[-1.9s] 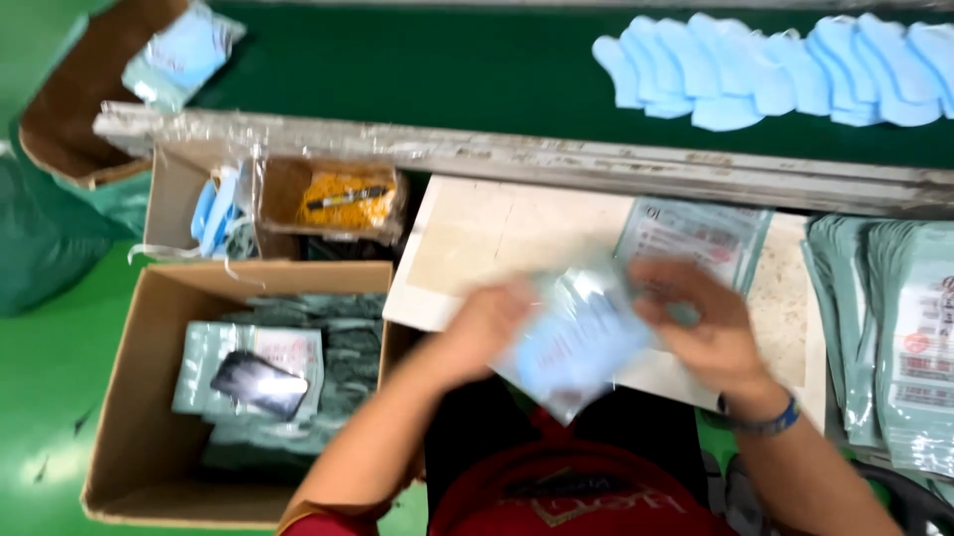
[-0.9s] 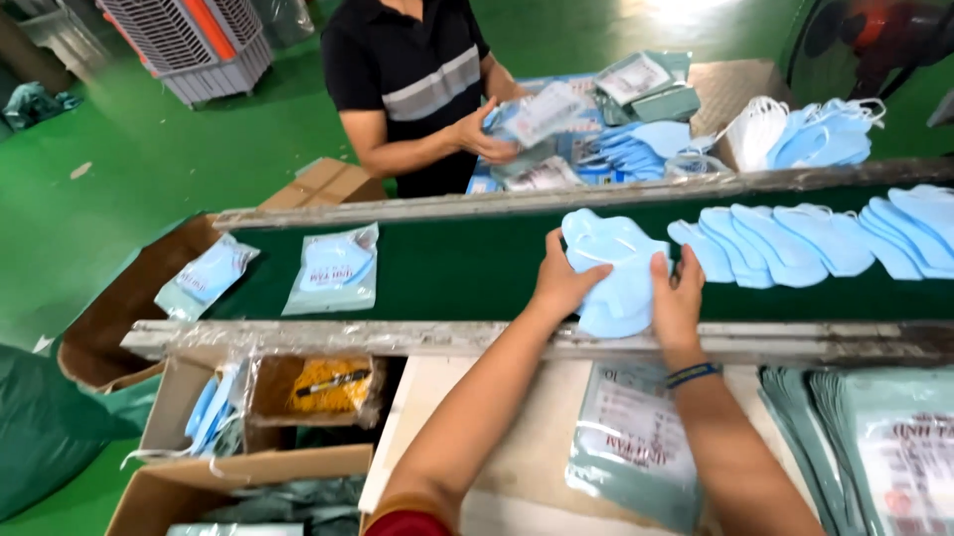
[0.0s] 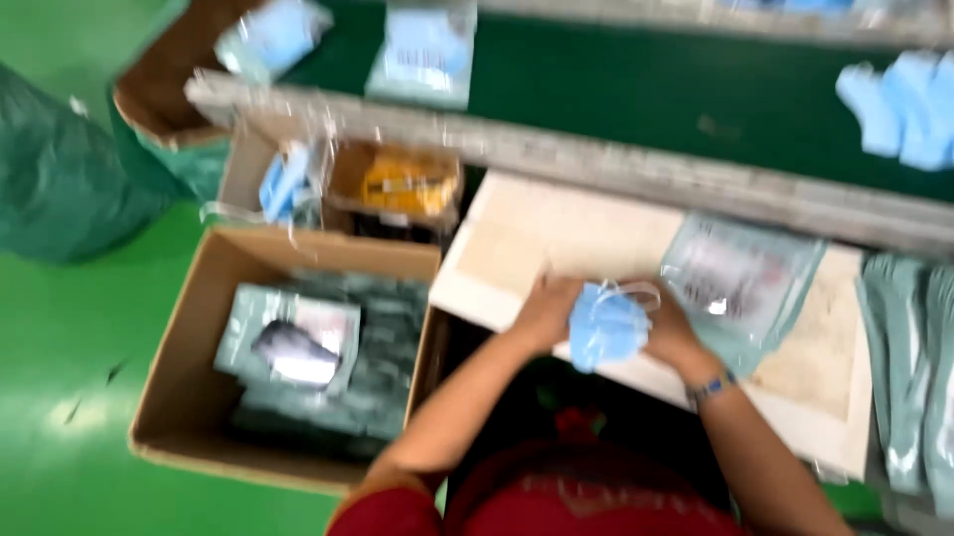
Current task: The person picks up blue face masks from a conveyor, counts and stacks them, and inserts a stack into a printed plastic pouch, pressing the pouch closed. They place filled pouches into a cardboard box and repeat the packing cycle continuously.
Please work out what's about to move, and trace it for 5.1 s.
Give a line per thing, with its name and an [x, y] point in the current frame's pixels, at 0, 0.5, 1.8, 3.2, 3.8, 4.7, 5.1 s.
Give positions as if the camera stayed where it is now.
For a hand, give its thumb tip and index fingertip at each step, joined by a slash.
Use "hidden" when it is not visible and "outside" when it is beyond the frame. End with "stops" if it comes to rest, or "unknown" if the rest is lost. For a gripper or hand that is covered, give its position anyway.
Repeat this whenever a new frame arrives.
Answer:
stack of blue face masks: [608, 325] [600, 413] [626, 342] [656, 427] [681, 392] [413, 113] hidden
printed plastic pouch: [738, 286] [738, 286] [711, 317] [663, 413] [683, 385] [406, 116] [406, 116]
stack of blue face masks: [930, 108] [930, 108] [930, 108] [930, 108] [930, 108] [832, 95] [746, 100]
left hand: [576, 321]/[585, 288] [561, 412]/[584, 381] [617, 335]/[629, 310] [644, 401]/[637, 345] [638, 376]/[617, 372] [573, 277]/[565, 245] [719, 122]/[670, 102]
right hand: [611, 310]/[623, 279] [671, 343]/[664, 336] [699, 324]/[678, 307] [665, 395]/[668, 387] [727, 365]/[734, 373] [824, 132]/[857, 135] [753, 127]/[772, 117]

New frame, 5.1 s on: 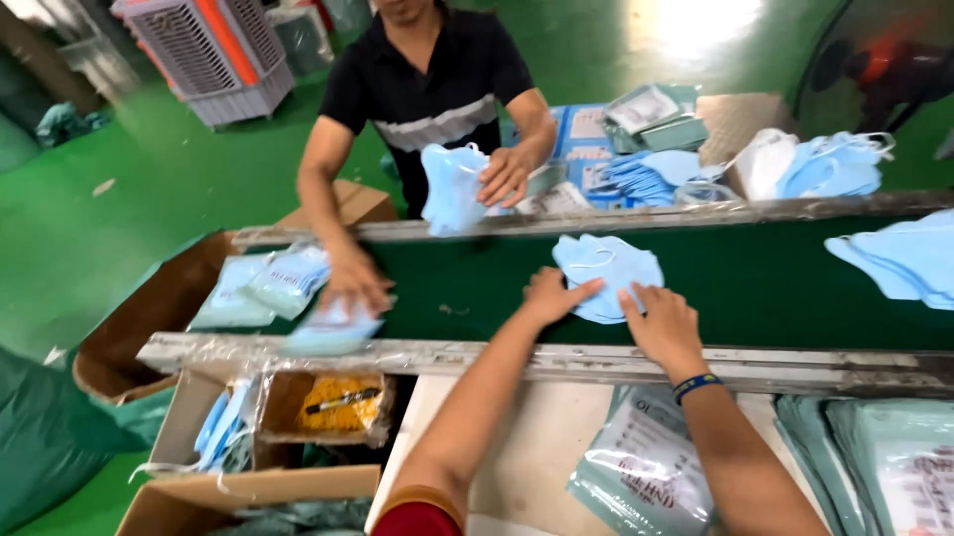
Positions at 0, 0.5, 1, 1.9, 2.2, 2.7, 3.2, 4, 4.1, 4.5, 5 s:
stack of blue face masks: [608, 275] [557, 389] [509, 468] [532, 475] [530, 494] [534, 487] outside outside outside [562, 507] [540, 463]
printed plastic pouch: [641, 465] [641, 465] [641, 465] [641, 465] [641, 465] [641, 465] [641, 465] [621, 439] [623, 442] [614, 457] [588, 450]
left hand: [599, 290]/[561, 278] [543, 431]/[540, 365] [518, 515]/[489, 426] outside/[490, 440] outside/[509, 466] [536, 525]/[513, 468] outside/[499, 501] outside outside [546, 509]/[552, 479] [532, 463]/[532, 452]
right hand: [622, 293]/[636, 281] [604, 425]/[596, 362] [514, 509]/[526, 415] [556, 518]/[548, 475] [545, 519]/[535, 445] outside/[530, 487] [590, 517]/[583, 482] [619, 485]/[604, 455] [608, 471]/[592, 453] [609, 475]/[597, 466] [548, 491]/[540, 444]

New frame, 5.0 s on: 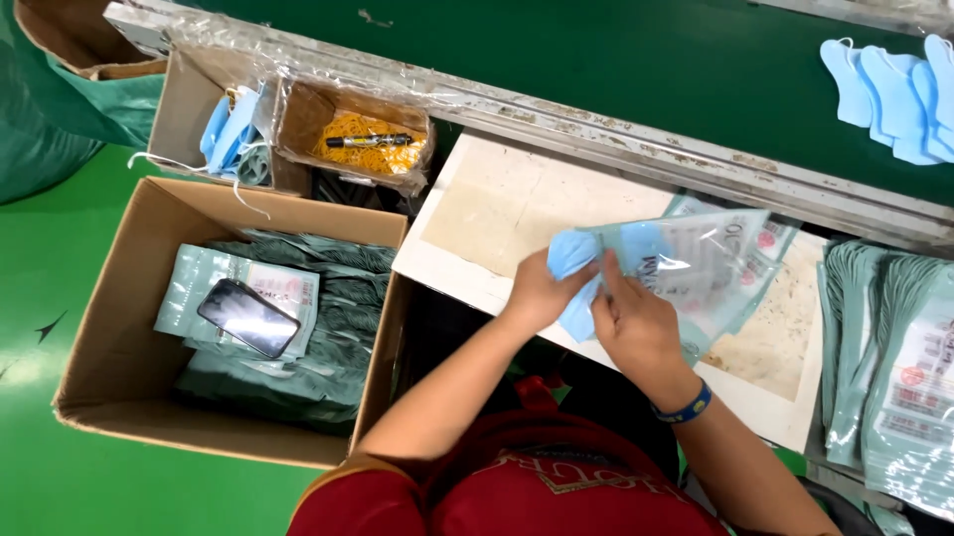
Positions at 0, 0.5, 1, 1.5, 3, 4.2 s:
stack of blue face masks: [596, 271] [568, 289] [674, 301] [669, 355] outside outside
printed plastic pouch: [678, 268] [643, 271] [657, 309] [663, 348] outside outside
stack of blue face masks: [894, 97] [894, 97] [894, 97] [894, 97] [749, 75] [574, 270]
left hand: [595, 269]/[592, 259] [569, 309]/[572, 274] [611, 331]/[627, 316] [613, 347]/[608, 324] [720, 48]/[650, 44] [548, 284]/[554, 245]
right hand: [603, 297]/[611, 252] [599, 298]/[603, 252] [593, 362]/[583, 345] [654, 353]/[655, 336] [727, 116]/[765, 110] [576, 307]/[593, 269]

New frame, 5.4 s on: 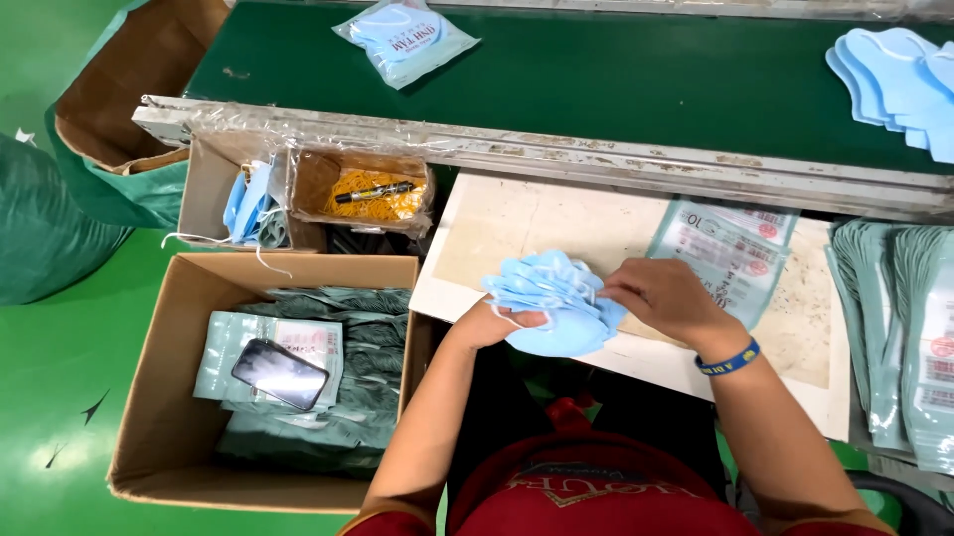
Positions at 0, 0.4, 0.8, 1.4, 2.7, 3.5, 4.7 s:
stack of blue face masks: [555, 304] [543, 308] [552, 297] [584, 307] [529, 321] [656, 419] [598, 307]
printed plastic pouch: [715, 265] [715, 265] [715, 265] [715, 265] [698, 273] [708, 270] [676, 307]
left hand: [547, 321]/[552, 294] [532, 321]/[535, 283] [545, 315]/[548, 283] [566, 297]/[553, 239] [535, 336]/[546, 304] [648, 417]/[653, 382] [616, 314]/[608, 306]
right hand: [604, 298]/[608, 294] [603, 313]/[607, 307] [597, 344]/[578, 243] [611, 273]/[611, 262] [673, 338]/[671, 317] [684, 339]/[686, 312] [620, 334]/[620, 296]

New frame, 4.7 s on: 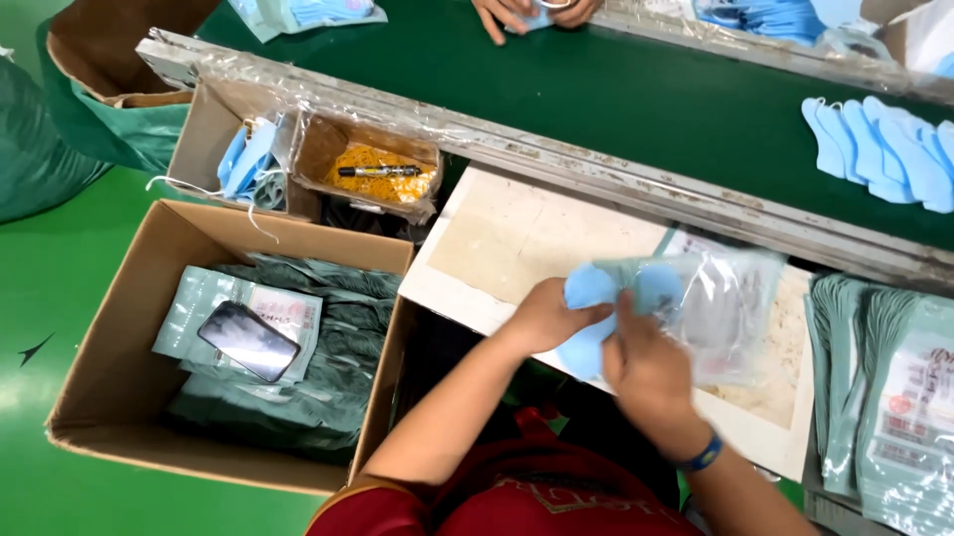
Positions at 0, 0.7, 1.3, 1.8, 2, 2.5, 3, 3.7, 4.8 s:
stack of blue face masks: [604, 308] [629, 455] [632, 421] [631, 405] [628, 409] [616, 349] [459, 11] stops
printed plastic pouch: [698, 313] [634, 442] [639, 405] [635, 390] [633, 397] [617, 336] [465, 23] stops
stack of blue face masks: [882, 147] [882, 147] [882, 147] [882, 147] [882, 147] [882, 147] [727, 119] [760, 101] [579, 309]
left hand: [609, 321]/[600, 313] [592, 466]/[590, 455] [607, 393]/[605, 386] [612, 385]/[604, 383] [611, 394]/[603, 390] [559, 314]/[568, 313] [589, 192]/[565, 148] [735, 118]/[711, 88] [568, 341]/[571, 271]
right hand: [611, 339]/[617, 302] [603, 423]/[598, 378] [636, 397]/[635, 389] [641, 392]/[636, 381] [638, 394]/[638, 379] [679, 334]/[690, 293] [712, 165]/[759, 156] [749, 140]/[799, 112] [577, 340]/[587, 306]

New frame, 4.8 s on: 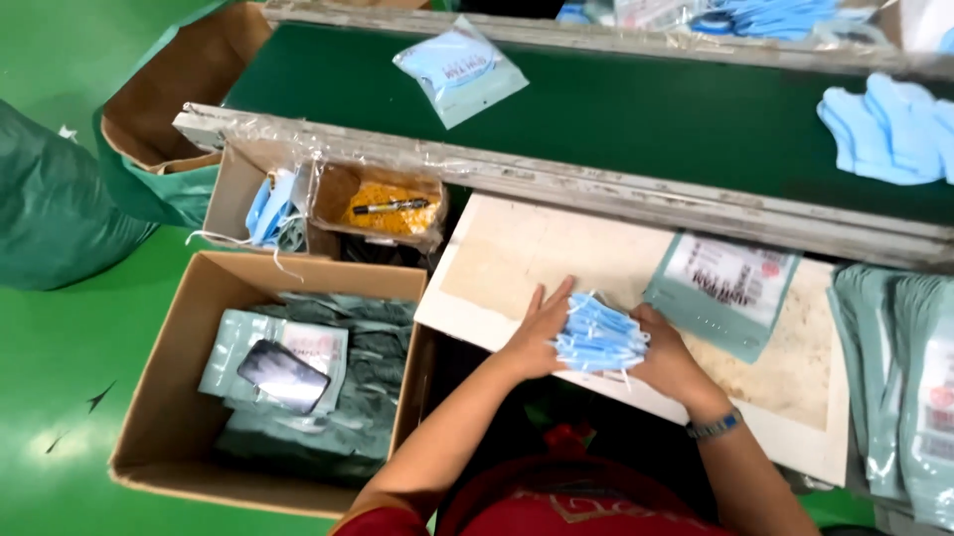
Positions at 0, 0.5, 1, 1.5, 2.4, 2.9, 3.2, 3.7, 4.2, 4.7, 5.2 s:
stack of blue face masks: [599, 333] [641, 342] [554, 354] [634, 423] [641, 429] [624, 342] [607, 333] [640, 323] [644, 440] [632, 418] [634, 417]
printed plastic pouch: [721, 290] [721, 290] [713, 288] [682, 288] [691, 286] [699, 313] [716, 300] [633, 331] [648, 424] [638, 401] [637, 404]
left hand: [593, 364]/[590, 293] [610, 341]/[609, 311] [535, 365]/[543, 334] [625, 426]/[606, 394] [632, 432]/[629, 404] [614, 343]/[615, 322] [616, 320]/[611, 308] [603, 343]/[626, 337] [611, 428]/[624, 412] [620, 396]/[621, 384] [611, 388]/[602, 366]
right hand: [603, 362]/[611, 327] [621, 358]/[623, 324] [709, 326]/[710, 305] [678, 333]/[677, 326] [675, 326]/[668, 304] [688, 324]/[669, 314] [637, 316]/[641, 282] [591, 400]/[581, 343] [638, 404]/[628, 384] [639, 393]/[635, 384] [680, 386]/[675, 374]

